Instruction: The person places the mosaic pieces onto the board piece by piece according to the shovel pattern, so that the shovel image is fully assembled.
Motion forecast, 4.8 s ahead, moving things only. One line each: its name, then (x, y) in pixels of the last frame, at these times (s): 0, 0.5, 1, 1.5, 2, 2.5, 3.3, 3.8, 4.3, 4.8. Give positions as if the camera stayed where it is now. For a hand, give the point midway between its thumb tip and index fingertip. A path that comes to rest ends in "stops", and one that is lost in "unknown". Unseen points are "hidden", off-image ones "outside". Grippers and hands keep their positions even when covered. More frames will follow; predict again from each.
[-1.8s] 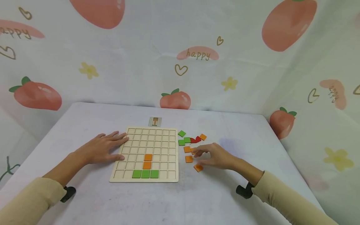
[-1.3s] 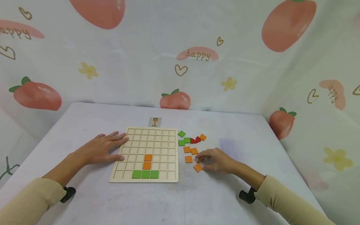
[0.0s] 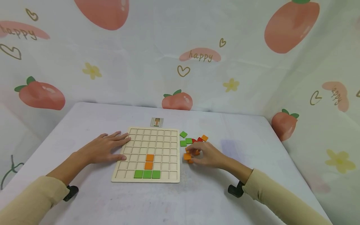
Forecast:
orange square tile: (187, 156) (169, 152) (155, 151) (151, 151) stops
orange square tile: (196, 152) (196, 152) (196, 152) (196, 152) (196, 152) (196, 152) (196, 152) (196, 152) (195, 151) (190, 147)
right hand: (187, 156) (168, 151) (154, 150) (150, 150) (150, 149) (159, 152) (194, 152) (194, 152) (194, 151) (189, 147)

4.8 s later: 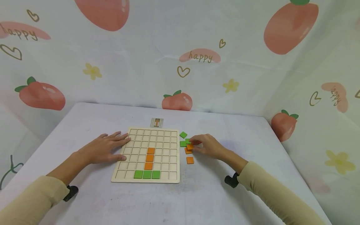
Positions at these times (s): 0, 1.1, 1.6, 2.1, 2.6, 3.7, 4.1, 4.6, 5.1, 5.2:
orange square tile: (190, 147) (155, 144) (152, 145) stops
orange square tile: (190, 160) (190, 160) (190, 160) (190, 160) (190, 160) (190, 160) (187, 158) (178, 151) (165, 146) (163, 145)
right hand: (189, 147) (154, 144) (150, 144) (150, 144) (160, 148) (189, 160) (187, 158) (178, 151) (164, 146) (162, 145)

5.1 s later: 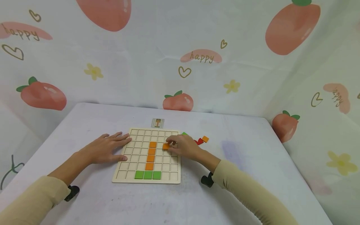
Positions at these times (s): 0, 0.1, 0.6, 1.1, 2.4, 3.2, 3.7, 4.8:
orange square tile: hidden hidden hidden hidden (189, 151) (176, 144) (159, 141) (154, 138)
right hand: (165, 147) (163, 146) (159, 145) (158, 145) (188, 151) (173, 145) (156, 141) (150, 138)

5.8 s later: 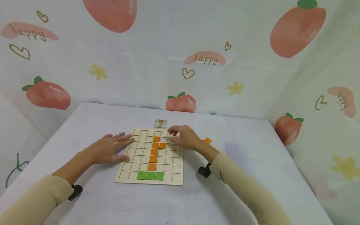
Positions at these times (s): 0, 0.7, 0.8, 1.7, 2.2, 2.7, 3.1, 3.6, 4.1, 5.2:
orange square tile: (208, 140) (208, 140) (208, 140) (208, 140) (205, 136) (188, 135) (170, 137) (154, 143) (149, 145) (148, 145)
right hand: (167, 136) (203, 138) (205, 139) (207, 140) (204, 137) (187, 135) (168, 138) (151, 143) (146, 144) (145, 144)

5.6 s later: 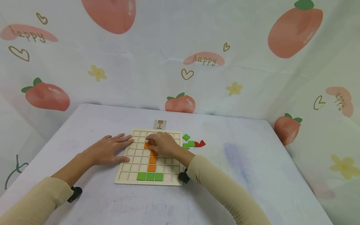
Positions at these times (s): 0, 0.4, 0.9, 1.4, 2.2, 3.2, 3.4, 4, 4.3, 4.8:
green square tile: (191, 144) (191, 144) (191, 144) (192, 143) (190, 141) (167, 140) (166, 140) stops
right hand: (145, 144) (152, 145) (182, 141) (190, 144) (188, 141) (165, 139) (163, 139) (160, 140) (160, 140) (174, 141)

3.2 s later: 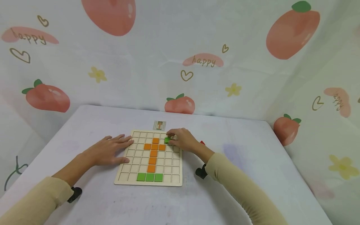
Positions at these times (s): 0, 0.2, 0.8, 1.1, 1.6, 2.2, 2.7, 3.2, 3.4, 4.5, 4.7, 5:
green square tile: (185, 147) (185, 147) (185, 147) (185, 147) (185, 147) (185, 147) (185, 147) (182, 139) (179, 137) (160, 133) (158, 133) (157, 134)
right hand: (165, 140) (163, 140) (160, 141) (160, 140) (174, 141) (186, 147) (185, 146) (182, 140) (179, 137) (158, 132) (157, 133) (156, 134)

